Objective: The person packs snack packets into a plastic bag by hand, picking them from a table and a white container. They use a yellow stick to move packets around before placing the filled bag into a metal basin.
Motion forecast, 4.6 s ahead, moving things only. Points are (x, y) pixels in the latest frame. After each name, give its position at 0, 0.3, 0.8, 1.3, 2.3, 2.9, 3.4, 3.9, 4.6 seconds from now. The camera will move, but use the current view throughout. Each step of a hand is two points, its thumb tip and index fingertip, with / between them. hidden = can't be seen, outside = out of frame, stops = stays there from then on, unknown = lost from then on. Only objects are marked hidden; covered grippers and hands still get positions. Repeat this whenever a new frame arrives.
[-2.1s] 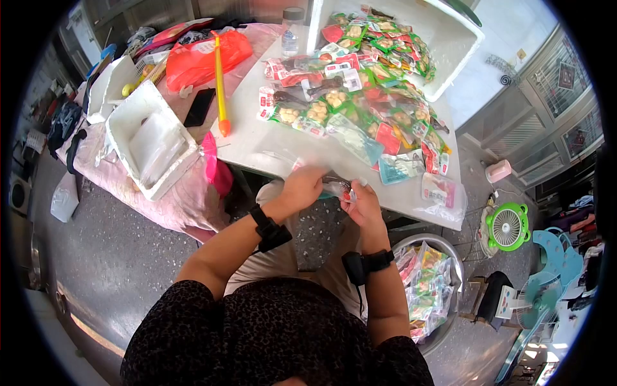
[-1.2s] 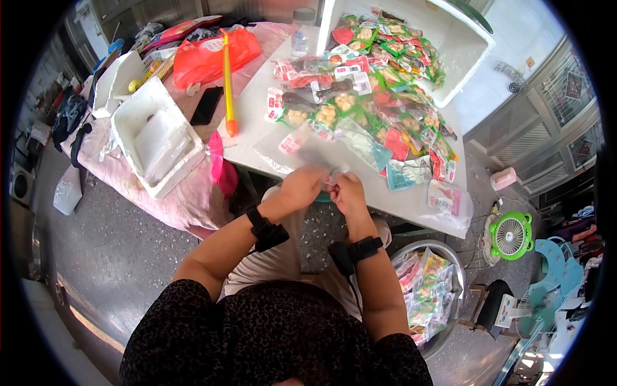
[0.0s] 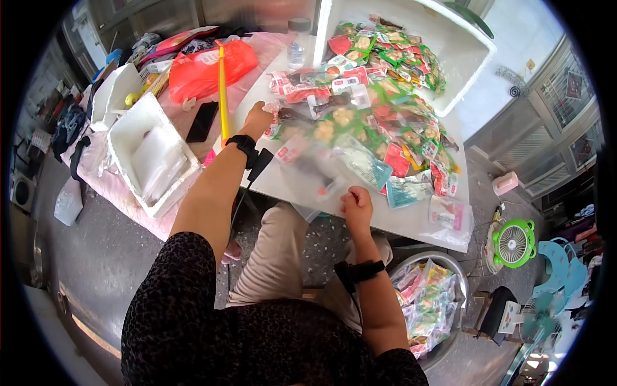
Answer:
clear plastic bag: (308, 174) (308, 177) (308, 196) (305, 174) (306, 180) (292, 175) (300, 181) (299, 180) (290, 181)
dark meat snack packet with red-white label: (292, 115) (289, 109) (333, 185) (368, 219) (321, 200) (293, 180) (295, 178) (295, 178) (281, 172)
brown meat snack packet with red-white label: hidden hidden hidden hidden hidden hidden hidden (296, 83) (341, 182)
left hand: (269, 116)/(264, 105) (269, 100)/(267, 93) (302, 173)/(307, 154) (319, 210)/(317, 201) (323, 212)/(320, 210) (319, 212)/(317, 209) (278, 117)/(276, 111) (283, 95)/(283, 93) (335, 198)/(341, 194)
right hand: (349, 194)/(348, 190) (349, 195)/(349, 190) (382, 214)/(366, 202) (387, 241)/(388, 237) (345, 207)/(344, 205) (323, 198)/(321, 198) (347, 197)/(348, 192) (345, 199)/(345, 194) (377, 217)/(360, 196)

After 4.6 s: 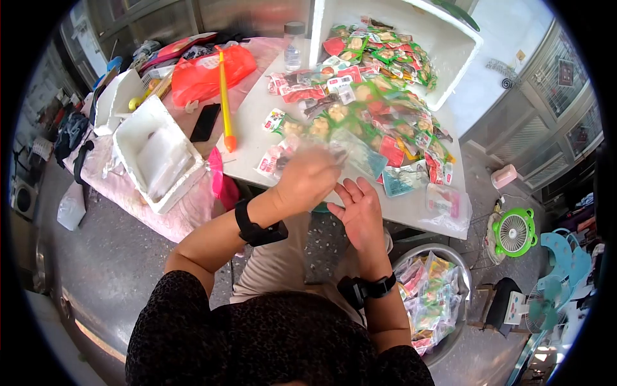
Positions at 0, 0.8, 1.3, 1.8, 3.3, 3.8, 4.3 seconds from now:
clear plastic bag: (289, 162) (294, 167) (291, 170) (291, 170) (304, 187) (345, 211) (445, 276)
brown meat snack packet with red-white label: (335, 162) (364, 218) (342, 220) (333, 208) (317, 205) hidden hidden
left hand: (331, 178)/(336, 172) (314, 197)/(315, 187) (308, 194)/(304, 192) (310, 200)/(308, 196) (310, 195)/(313, 188) (341, 243)/(349, 233) (324, 240)/(328, 231)
right hand: (371, 195)/(355, 178) (381, 229)/(374, 215) (361, 227)/(355, 217) (349, 211)/(342, 200) (324, 205)/(318, 205) (345, 218)/(338, 216) (458, 286)/(455, 285)

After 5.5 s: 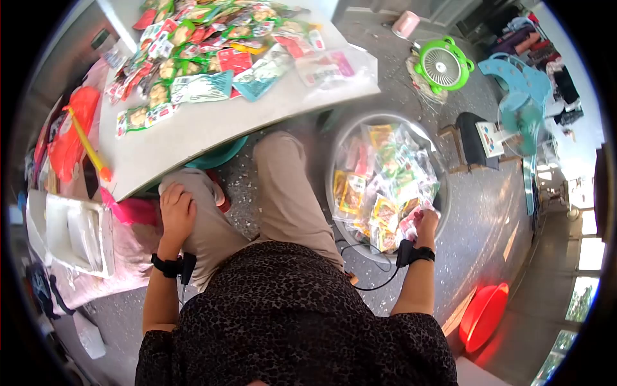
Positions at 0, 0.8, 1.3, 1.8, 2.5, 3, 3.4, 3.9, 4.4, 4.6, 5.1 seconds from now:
clear plastic bag: hidden hidden hidden (88, 238) (80, 225) (143, 178) (148, 175) (143, 165) (145, 151) (148, 149) (151, 145)
teal and white snack packet: (202, 88) (202, 88) (202, 88) (202, 88) (202, 88) (202, 88) (202, 88) (202, 88) (202, 88) (205, 87) (219, 92)
left hand: (191, 203)/(190, 196) (182, 208)/(179, 203) (93, 225)/(85, 221) (89, 250)/(85, 246) (94, 205)/(96, 202) (157, 160)/(164, 161) (180, 174)/(168, 161) (153, 169)/(154, 165) (168, 167)/(166, 158) (170, 161)/(169, 156) (175, 151)/(174, 153)

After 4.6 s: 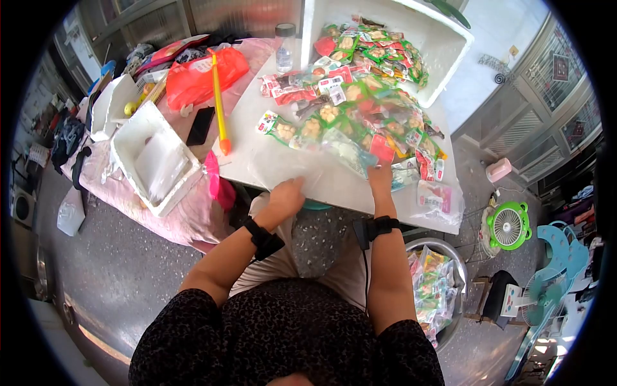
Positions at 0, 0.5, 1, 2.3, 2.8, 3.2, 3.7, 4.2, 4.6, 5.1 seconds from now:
clear plastic bag: (286, 167) (291, 167) (300, 169) (294, 180) (295, 177) (290, 174) (284, 169) stops
teal and white snack packet: (350, 152) (366, 172) (353, 205) (312, 184) (306, 178) (296, 173) (291, 167) stops
teal and white snack packet: (402, 174) (402, 174) (402, 174) (402, 174) (402, 174) (402, 174) (396, 173) (392, 175) (385, 185) (393, 200)
left hand: (299, 191)/(299, 186) (307, 187)/(305, 187) (318, 188)/(316, 187) (309, 202)/(311, 198) (303, 211)/(307, 205) (300, 208)/(303, 201) (299, 202)/(301, 198) stops
right hand: (370, 165)/(376, 163) (381, 181)/(381, 171) (372, 214)/(370, 202) (327, 194)/(325, 186) (322, 189)/(321, 188) (316, 187)/(315, 188) (373, 181)/(388, 173) (370, 185)/(390, 172) (366, 207)/(374, 193) (413, 220)/(411, 211)

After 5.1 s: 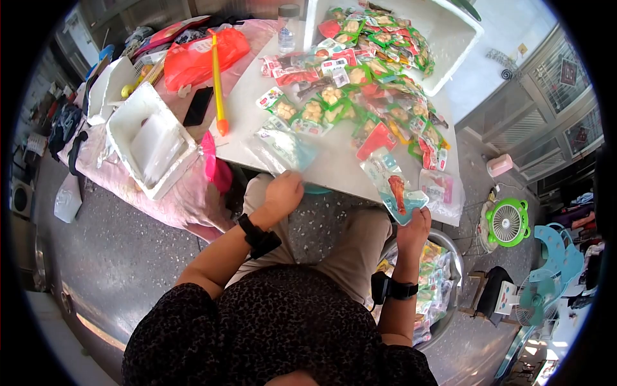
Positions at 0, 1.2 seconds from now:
teal and white snack packet: (394, 187) (355, 204)
left hand: (299, 184)/(298, 183) (321, 208)/(334, 195)
right hand: (415, 209)/(414, 200) (384, 212)/(375, 203)

